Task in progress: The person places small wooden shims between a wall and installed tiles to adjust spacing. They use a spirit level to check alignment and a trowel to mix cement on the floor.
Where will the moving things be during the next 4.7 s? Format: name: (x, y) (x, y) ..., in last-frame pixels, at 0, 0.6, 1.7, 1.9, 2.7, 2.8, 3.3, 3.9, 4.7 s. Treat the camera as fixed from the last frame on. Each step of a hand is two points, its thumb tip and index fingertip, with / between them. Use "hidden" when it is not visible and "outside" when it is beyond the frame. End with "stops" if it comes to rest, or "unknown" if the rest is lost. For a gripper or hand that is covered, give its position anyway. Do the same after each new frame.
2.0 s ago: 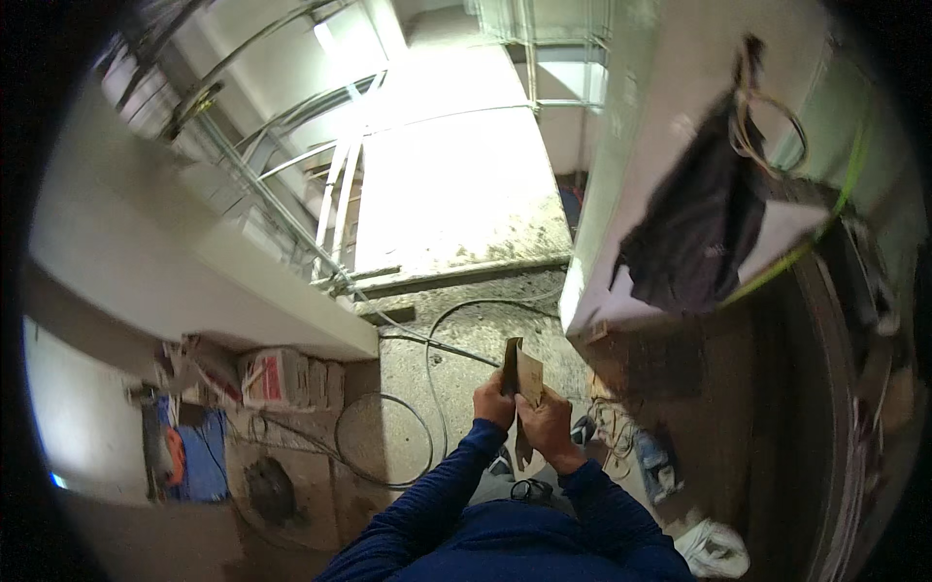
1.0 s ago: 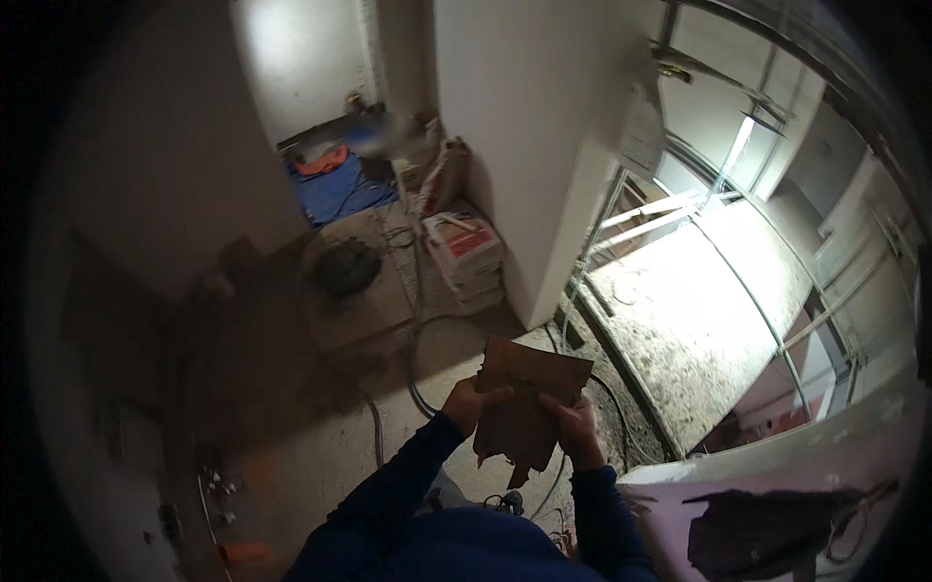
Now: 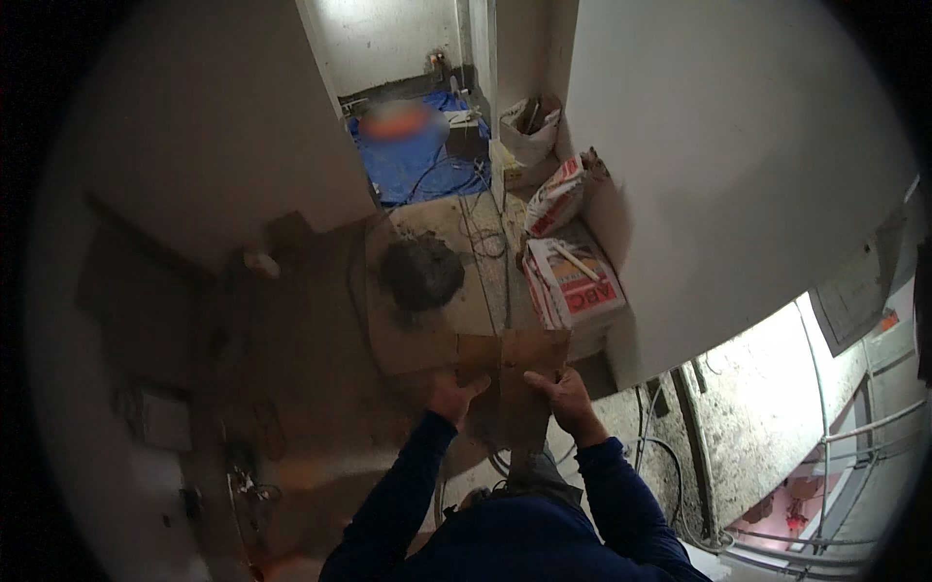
brown cardboard piece: (510, 384) (498, 291) (452, 177) (446, 159) (424, 101) (418, 99) (369, 99) (334, 135) (327, 188)
dark-faced cardboard piece: hidden hidden hidden hidden (421, 125) (415, 120) (357, 132) (341, 180) (347, 183)
left hand: (484, 381)/(477, 373) (486, 244)/(462, 241) (438, 128)/(437, 135) (434, 109)/(434, 116) (396, 68)/(408, 69) (387, 66)/(400, 67) (341, 77)/(348, 72) (314, 122)/(314, 123) (342, 115)/(346, 119)
right hand: (530, 376)/(527, 369) (509, 247)/(505, 243) (442, 125)/(443, 126) (437, 107)/(437, 109) (408, 71)/(407, 73) (401, 69)/(400, 73) (355, 72)/(350, 76) (318, 106)/(317, 110) (318, 120)/(318, 123)

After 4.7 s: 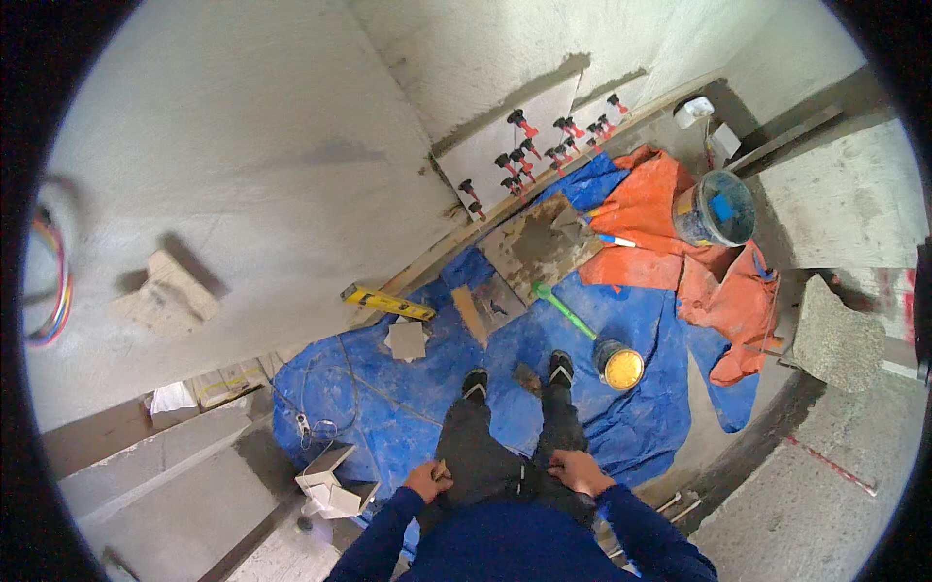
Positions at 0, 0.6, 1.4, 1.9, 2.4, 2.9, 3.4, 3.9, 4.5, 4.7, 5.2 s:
brown cardboard piece: (469, 314) (469, 314) (424, 306) (444, 298) (445, 293) (461, 294) (478, 285) (475, 279) (474, 284) (476, 280) (479, 288)
left hand: (452, 484)/(444, 474) (465, 338)/(450, 333) (438, 301)/(437, 301) (436, 277)/(441, 275) (432, 276)/(433, 269) (461, 290)/(456, 286) (476, 280)/(472, 280) (472, 276)/(466, 270) (467, 282)/(463, 277) (478, 285)/(471, 276) (467, 279)/(466, 276)
right hand: (549, 472)/(552, 463) (523, 392)/(526, 375) (524, 379)/(522, 373) (529, 381)/(522, 377) (469, 290)/(469, 286) (469, 293)/(474, 290) (480, 281)/(484, 278) (488, 278)/(482, 270) (484, 281)/(480, 273) (486, 279)/(483, 272) (484, 284)/(480, 280)

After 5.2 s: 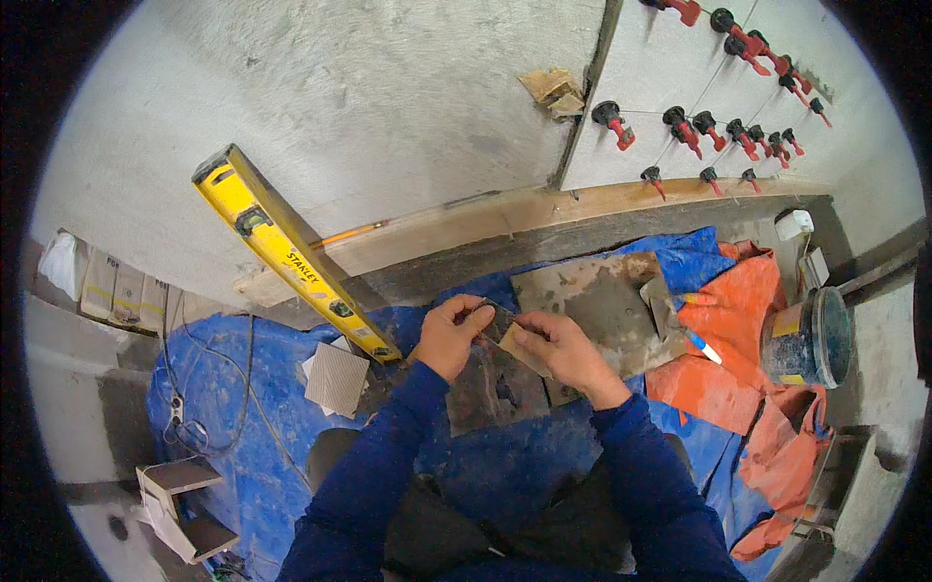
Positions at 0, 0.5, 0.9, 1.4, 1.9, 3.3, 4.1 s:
brown cardboard piece: (511, 336) (497, 329) (500, 328) (521, 323) (515, 310) (508, 310) (493, 310)
left hand: (490, 311)/(488, 308) (496, 332)/(494, 326) (502, 329)/(497, 323) (515, 345)/(512, 308) (509, 320)/(496, 292) (489, 310)/(487, 301) (497, 309)/(494, 308)
right hand: (519, 334)/(512, 325) (518, 338)/(517, 335) (518, 334)/(524, 330) (528, 336)/(523, 315) (522, 330)/(519, 303) (524, 319)/(535, 309) (508, 331)/(515, 311)

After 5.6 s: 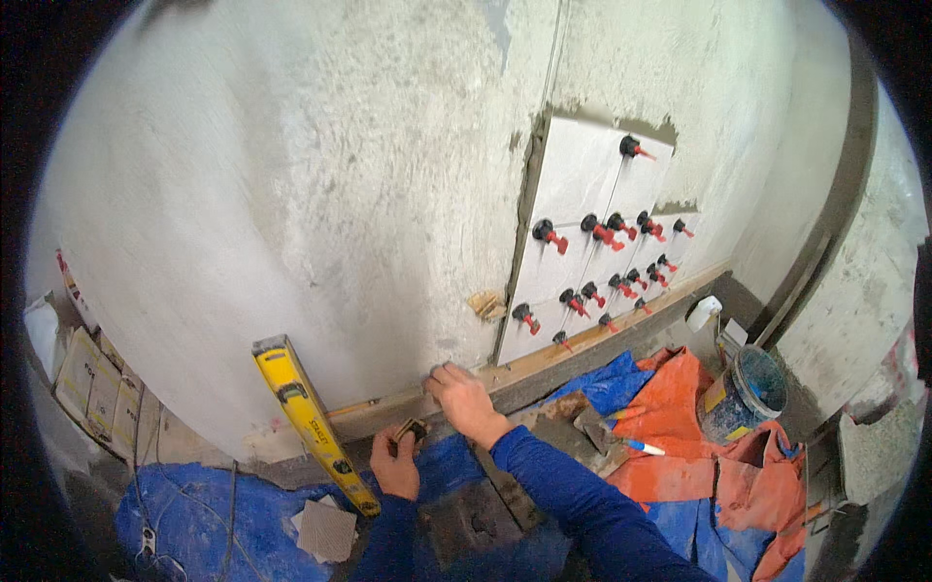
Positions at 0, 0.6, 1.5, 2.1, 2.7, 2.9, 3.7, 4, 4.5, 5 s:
brown cardboard piece: (409, 432) (415, 383) (407, 136) (396, 129) (430, 119) (481, 111) (497, 132) (440, 100) (358, 452) (310, 477)
thin metal nail: hidden hidden (502, 163) (505, 152) (494, 152) (488, 153) (493, 152) (464, 172) hidden hidden
left hand: (407, 434)/(400, 430) (412, 391)/(403, 383) (404, 149)/(403, 131) (393, 135)/(388, 122) (425, 129)/(426, 107) (476, 110)/(466, 95) (490, 122)/(482, 115) (428, 100)/(415, 97) (342, 457)/(333, 435) (298, 481)/(291, 462)
right hand: (438, 396)/(430, 386) (540, 284)/(542, 280) (500, 168)/(491, 172) (495, 154)/(483, 158) (495, 151)/(488, 156) (493, 153)/(488, 160) (483, 153)/(481, 163) (448, 196)/(446, 193) (461, 515)/(465, 512) (424, 383)/(431, 384)

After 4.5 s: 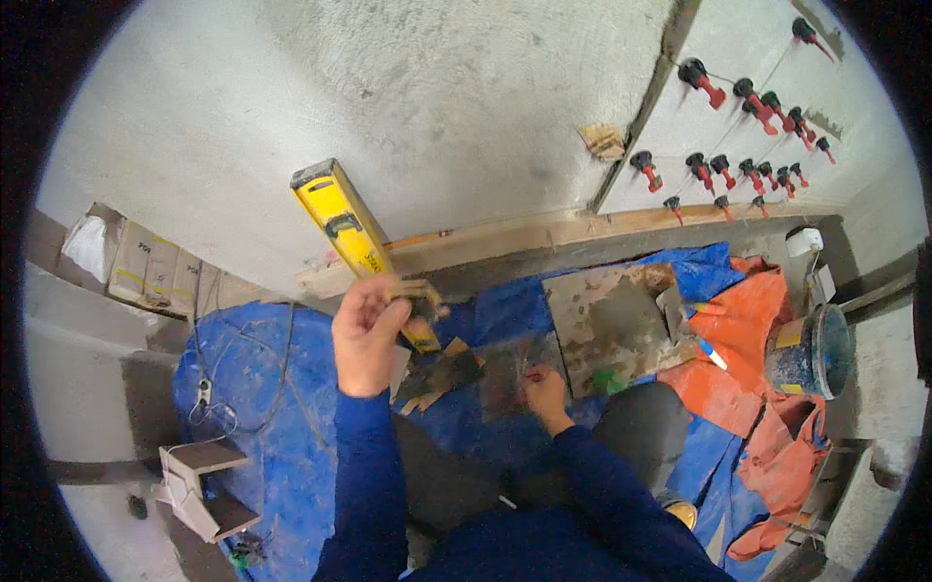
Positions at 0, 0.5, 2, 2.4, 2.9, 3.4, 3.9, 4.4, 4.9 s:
brown cardboard piece: (417, 297) (362, 319) hidden hidden hidden hidden hidden hidden hidden
dark-faced cardboard piece: (444, 374) (444, 374) (476, 341) (471, 341) (509, 339) (474, 335) (452, 351) (492, 342) (498, 341)
left hand: (396, 302)/(389, 276) (347, 324)/(343, 302) (463, 354)/(453, 361) (470, 351)/(456, 356) (404, 334)/(401, 346) (418, 349)/(412, 359) (439, 343)/(435, 345) (477, 337)/(475, 333) (481, 334)/(493, 331)
right hand: (517, 370)/(522, 367) (509, 218)/(516, 220) (486, 347)/(487, 334) (481, 350)/(488, 341) (500, 339)/(508, 335) (469, 344)/(473, 332) (458, 359)/(461, 352) (484, 343)/(491, 335) (494, 354)/(501, 331)

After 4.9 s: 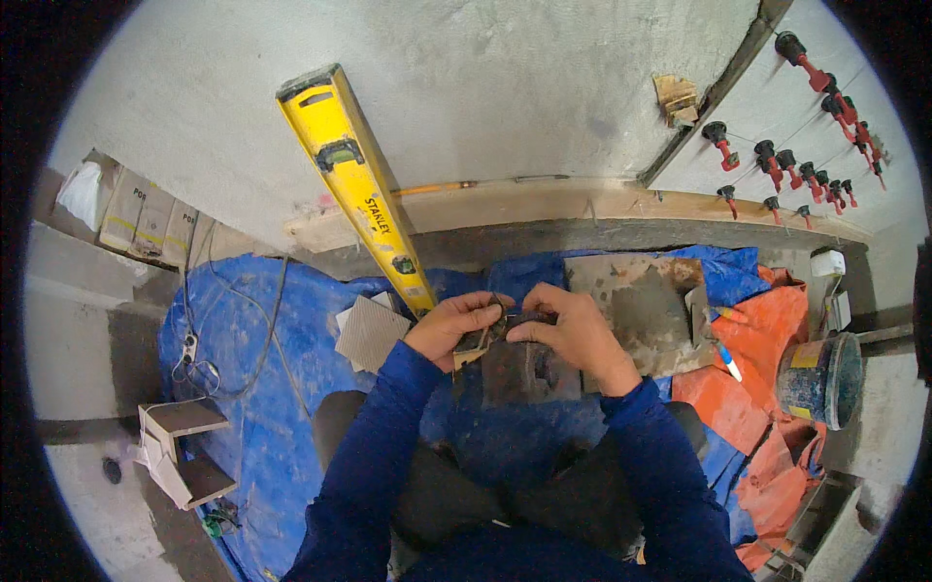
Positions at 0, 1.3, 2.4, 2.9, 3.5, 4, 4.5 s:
brown cardboard piece: hidden hidden (514, 297) (515, 292) (512, 298) (509, 301) (510, 324)
dark-faced cardboard piece: (514, 320) (522, 292) (534, 290) (543, 299) (529, 293) (531, 312) (552, 318)
left hand: (497, 310)/(510, 309) (504, 302)/(513, 283) (512, 293)/(505, 285) (515, 299)/(513, 291) (512, 301)/(511, 298) (511, 308)/(505, 305) (507, 325)/(519, 328)
right hand: (510, 337)/(521, 309) (534, 300)/(543, 294) (533, 314)/(537, 284) (531, 315)/(529, 283) (529, 312)/(536, 321) (534, 316)/(527, 313) (536, 330)/(527, 319)

